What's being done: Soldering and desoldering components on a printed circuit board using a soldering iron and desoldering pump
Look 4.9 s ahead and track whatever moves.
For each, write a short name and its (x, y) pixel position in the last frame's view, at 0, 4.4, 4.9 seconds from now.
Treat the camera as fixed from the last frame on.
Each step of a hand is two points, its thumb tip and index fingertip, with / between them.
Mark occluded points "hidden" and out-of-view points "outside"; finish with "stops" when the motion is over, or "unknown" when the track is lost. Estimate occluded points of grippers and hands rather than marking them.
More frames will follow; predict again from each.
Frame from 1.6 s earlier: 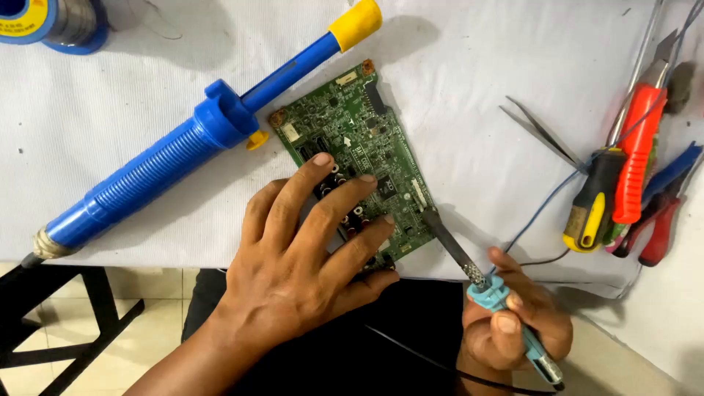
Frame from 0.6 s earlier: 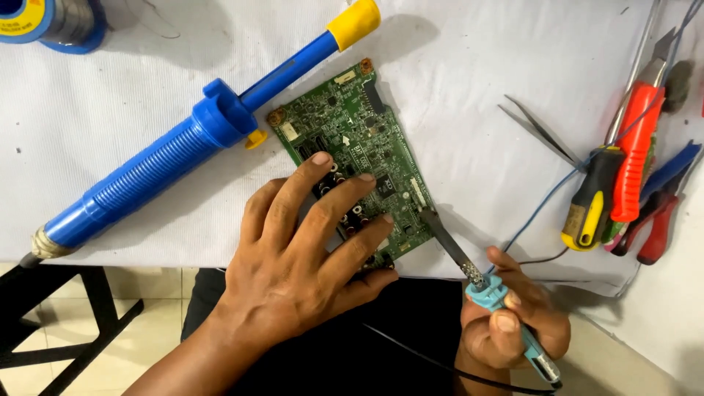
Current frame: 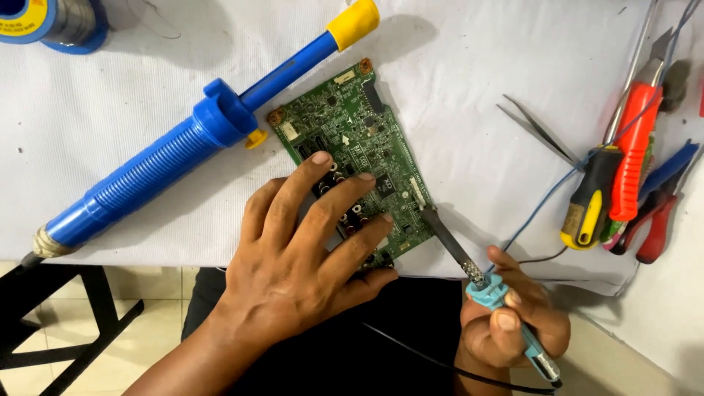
small green circuit board with colored RCA jacks: (353, 165) hidden (327, 154)

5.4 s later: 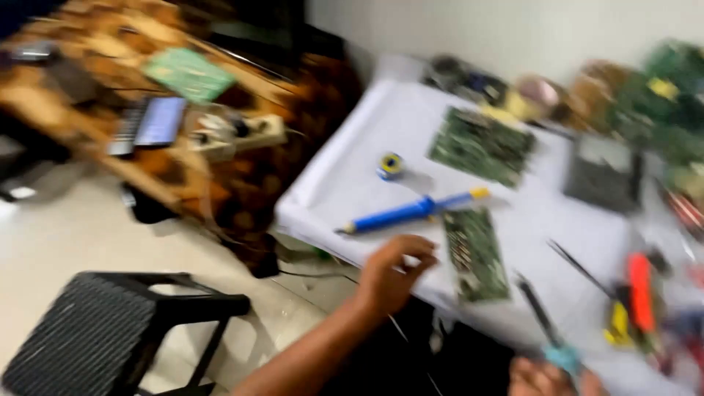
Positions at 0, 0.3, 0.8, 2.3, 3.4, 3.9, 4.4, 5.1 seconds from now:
soldering iron with light blue handle: (561, 355) (511, 341) (510, 347) (479, 354) (569, 349) (563, 328) (563, 327) (552, 323)
small green circuit board with colored RCA jacks: (475, 253) (475, 253) (475, 253) (475, 253) (475, 253) (475, 249) (471, 243) (469, 239)
left hand: (435, 260)/(432, 258) (427, 284)/(437, 269) (418, 237)/(426, 204) (372, 249)/(387, 238) (462, 259)/(431, 261) (490, 282)/(478, 251) (489, 263)/(480, 241) (478, 246)/(478, 245)
right hand: (571, 361)/(562, 382) (536, 352)/(526, 360) (533, 358)/(522, 367) (478, 380)/(491, 372) (581, 371)/(592, 363) (570, 339)/(583, 341) (575, 339)/(586, 337) (563, 337)/(567, 326)

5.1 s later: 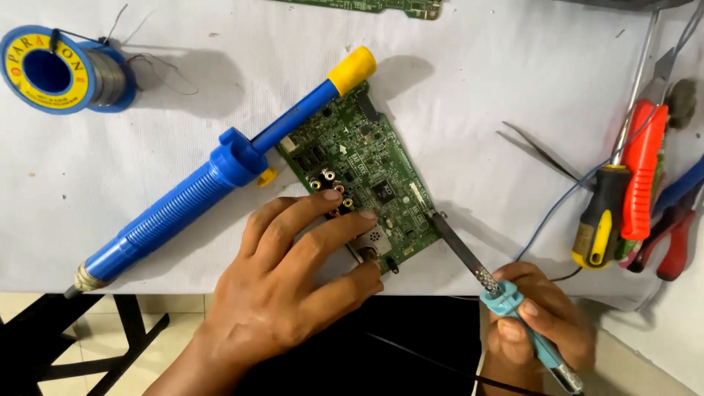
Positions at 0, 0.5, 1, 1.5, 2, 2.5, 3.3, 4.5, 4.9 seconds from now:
left hand: (374, 276)/(373, 272) (381, 278)/(366, 265) (388, 280)/(368, 265) stops
right hand: (518, 324)/(524, 310) (511, 321)/(519, 307) (510, 319)/(521, 300) (511, 316)/(520, 300) (513, 319)/(517, 304) (505, 318)/(513, 300) (507, 320)/(517, 304) stops

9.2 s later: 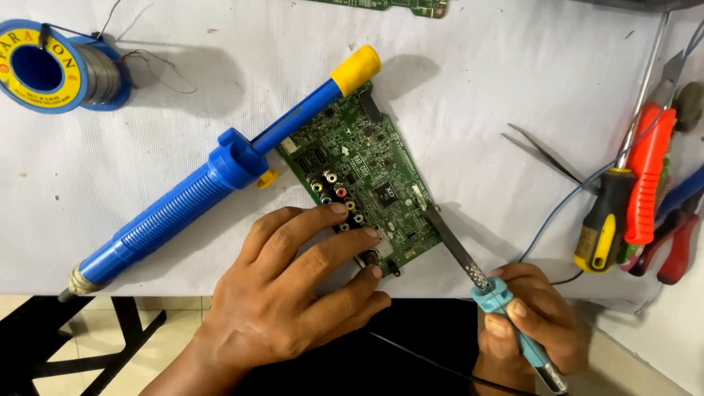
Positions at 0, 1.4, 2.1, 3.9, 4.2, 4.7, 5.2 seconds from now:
soldering iron with light blue handle: (491, 294) (487, 293) (490, 295) (566, 373) (547, 367) (526, 332) (506, 316)
small green circuit board with colored RCA jacks: (360, 177) (359, 177) (359, 178) (371, 290) (365, 295) (361, 234) (358, 186)
left hand: (391, 292)/(372, 276) (390, 294)/(370, 277) (391, 293)/(370, 278) (388, 360)/(380, 351) (381, 350)/(363, 340) (357, 316)/(360, 321) (356, 310)/(365, 293)
right hand: (503, 318)/(511, 307) (500, 319)/(509, 304) (500, 320)/(511, 307) (591, 395)/(578, 377) outside/(572, 385) (535, 356)/(554, 343) (515, 331)/(535, 324)

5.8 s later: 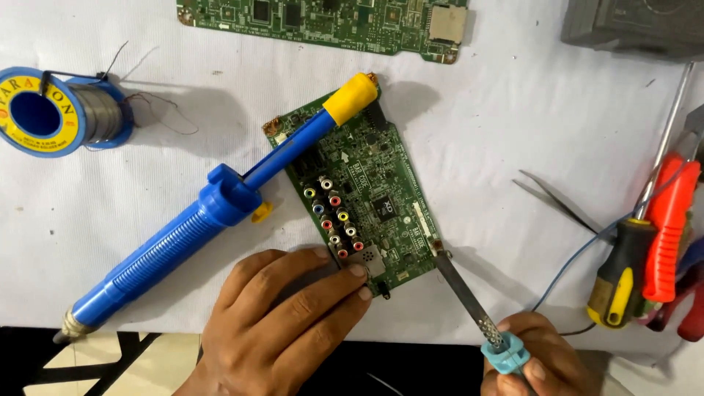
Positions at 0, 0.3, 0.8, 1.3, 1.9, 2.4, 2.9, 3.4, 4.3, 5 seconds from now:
right hand: (504, 367)/(537, 357) (514, 368)/(537, 352) (515, 375)/(533, 356) (519, 370)/(529, 358) (520, 372)/(529, 356) (517, 371)/(529, 358) (515, 374)/(528, 357) (516, 371)/(527, 354) stops

